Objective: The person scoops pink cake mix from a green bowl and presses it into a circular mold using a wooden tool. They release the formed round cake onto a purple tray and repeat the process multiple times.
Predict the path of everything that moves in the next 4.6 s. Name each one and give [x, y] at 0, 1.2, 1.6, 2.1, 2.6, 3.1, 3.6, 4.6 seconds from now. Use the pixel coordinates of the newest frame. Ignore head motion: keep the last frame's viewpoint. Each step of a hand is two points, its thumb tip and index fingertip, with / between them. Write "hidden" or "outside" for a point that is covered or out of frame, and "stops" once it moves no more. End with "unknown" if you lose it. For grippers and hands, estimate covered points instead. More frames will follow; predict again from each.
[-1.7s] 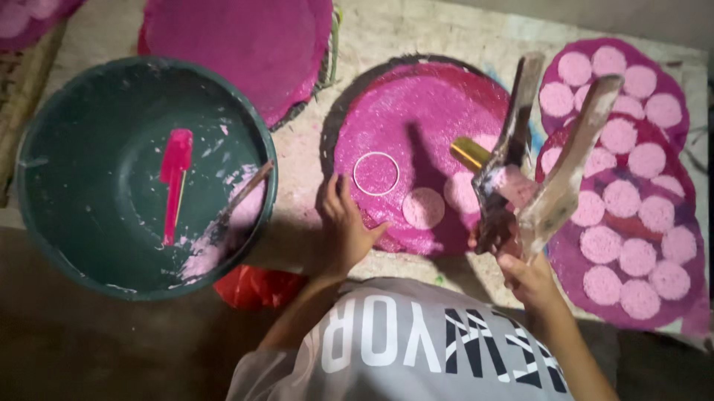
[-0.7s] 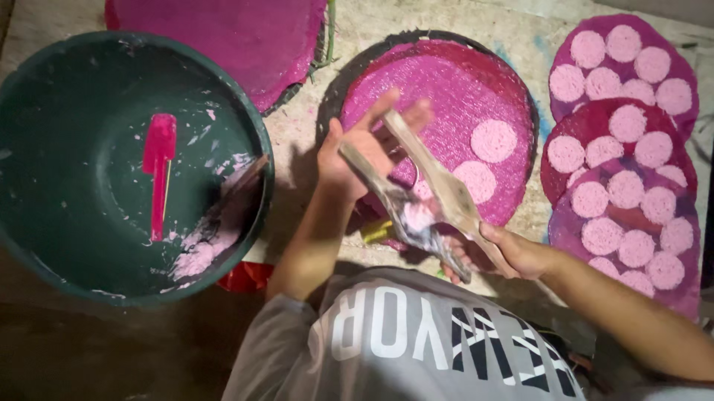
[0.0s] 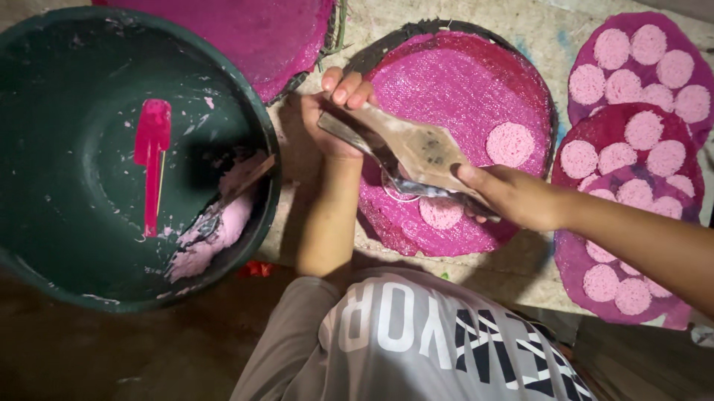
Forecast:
wooden press with brass nozzle: [418, 158] [428, 147] [420, 147] [519, 172] [593, 195] [578, 185] [453, 179] [417, 136]
white ring mold: [404, 180] [404, 180] [404, 180] [404, 182] [381, 124] [400, 161] [399, 170] [399, 170]
round black tray lined with purple mesh: [452, 139] [452, 139] [452, 139] [452, 139] [444, 153] [456, 148] stops
left hand: [320, 96]/[327, 93] [339, 78]/[356, 78] [334, 68]/[351, 71] [402, 208]/[404, 144] [364, 122]/[329, 76] [392, 189]/[397, 181] [363, 122]/[399, 90] [326, 83]/[336, 96]
right hand: [462, 167]/[470, 215] [467, 163]/[478, 200] [459, 163]/[457, 183] [569, 232]/[505, 212] [628, 261]/[568, 230] [614, 240]/[551, 218] [505, 189]/[481, 224] [451, 146]/[462, 160]

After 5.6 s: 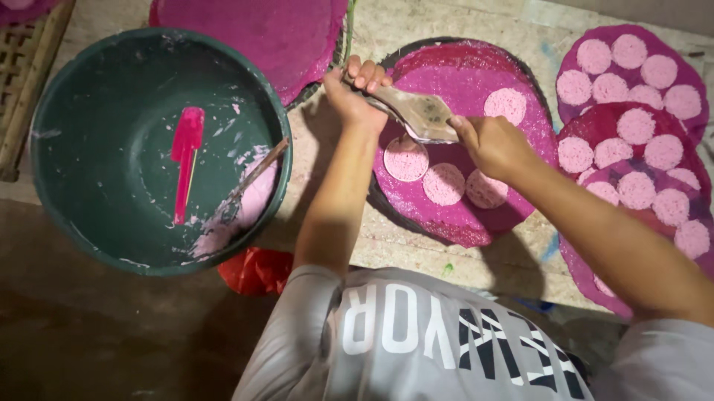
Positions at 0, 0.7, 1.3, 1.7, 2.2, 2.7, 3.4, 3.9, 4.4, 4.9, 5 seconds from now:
wooden press with brass nozzle: [422, 116] [495, 111] [589, 182] [620, 198] [479, 258] [357, 399] [176, 214] [148, 229] [129, 238] [95, 202] [151, 192]
white ring mold: [406, 158] [410, 159] [411, 153] [460, 125] [465, 147] stops
long wooden scooping stick: [257, 170] [257, 170] [257, 170] [257, 170] [257, 170] [257, 170] [257, 170] [245, 170] [228, 240] [227, 194] [230, 166]
left hand: [340, 62]/[353, 73] [392, 174]/[397, 148] [411, 183]/[411, 115] [455, 154]/[471, 83] [497, 286]/[514, 239] [338, 394]/[355, 366] [180, 256]/[190, 249] [183, 228]/[169, 220] [164, 235]/[135, 218] [109, 206]/[53, 166] [149, 201]/[114, 155]
right hand: [457, 119]/[470, 142] [526, 142]/[494, 165] [606, 219]/[550, 212] [636, 241]/[580, 226] [530, 301]/[549, 265] outside/[432, 383] [158, 160]/[71, 146] [274, 181]/[269, 177] [260, 243]/[267, 237] [251, 189]/[252, 194] [243, 171]/[259, 166]

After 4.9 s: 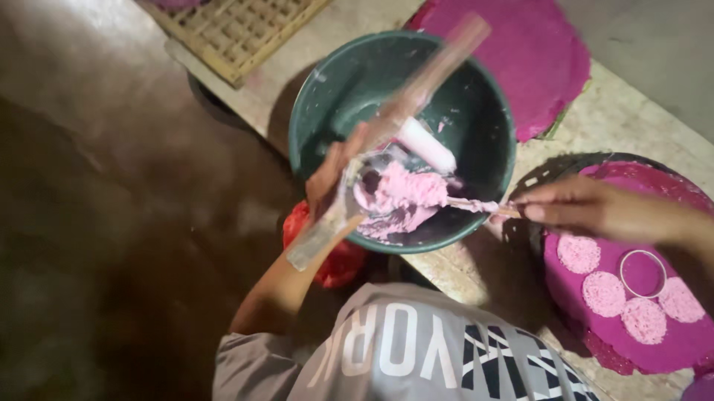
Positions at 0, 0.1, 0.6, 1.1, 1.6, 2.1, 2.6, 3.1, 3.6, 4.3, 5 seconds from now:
wooden press with brass nozzle: [374, 162] [399, 173] [365, 150] [372, 139] [396, 146] [380, 160] [338, 135] [364, 128] [373, 146] [473, 194] [590, 321]
long wooden scooping stick: [496, 208] [502, 187] [510, 188] [469, 185] [497, 172] [524, 188] [487, 175] [437, 175] [467, 169] [447, 180] [430, 188]
left hand: [379, 169]/[370, 122] [393, 179]/[392, 133] [383, 171]/[375, 149] [383, 150]/[355, 104] [394, 153]/[382, 107] [387, 170]/[388, 136] [361, 144]/[339, 115] [375, 147]/[348, 108] [369, 167]/[363, 118] [439, 243]/[447, 233] [556, 331]/[567, 303]
right hand: [518, 214]/[493, 216] [510, 196]/[503, 196] [519, 205]/[498, 184] [467, 202]/[451, 174] [484, 176]/[470, 167] [520, 207]/[506, 190] [503, 200]/[476, 156] [444, 188]/[429, 160] [442, 182]/[424, 156] [574, 206]/[532, 132] [676, 376]/outside

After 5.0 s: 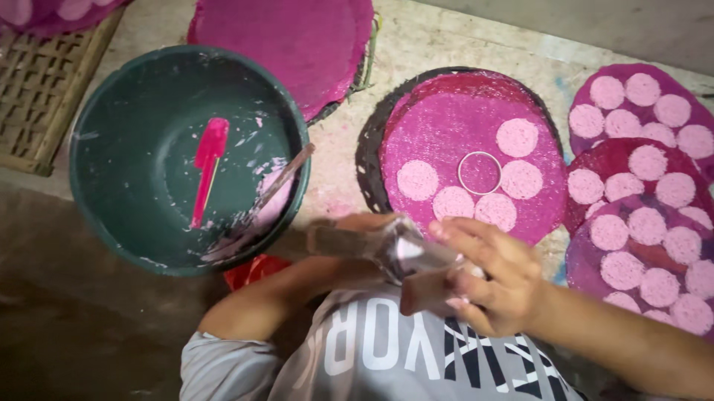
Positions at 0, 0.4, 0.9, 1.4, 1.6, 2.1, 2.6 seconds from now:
wooden press with brass nozzle: [404, 256] [466, 215] [521, 185] [486, 149] [489, 154] [497, 143] [505, 146]
left hand: [402, 272]/[413, 240] [448, 244]/[468, 200] [446, 107]/[470, 102] [410, 93]/[427, 90] [415, 99]/[430, 97] [428, 77]/[445, 82] [443, 85]/[457, 87]
right hand: [450, 283]/[458, 261] [548, 241]/[498, 201] [567, 195]/[535, 236] [521, 159]/[527, 210] [524, 162]/[529, 215] [525, 160]/[523, 188] [537, 159]/[544, 203]

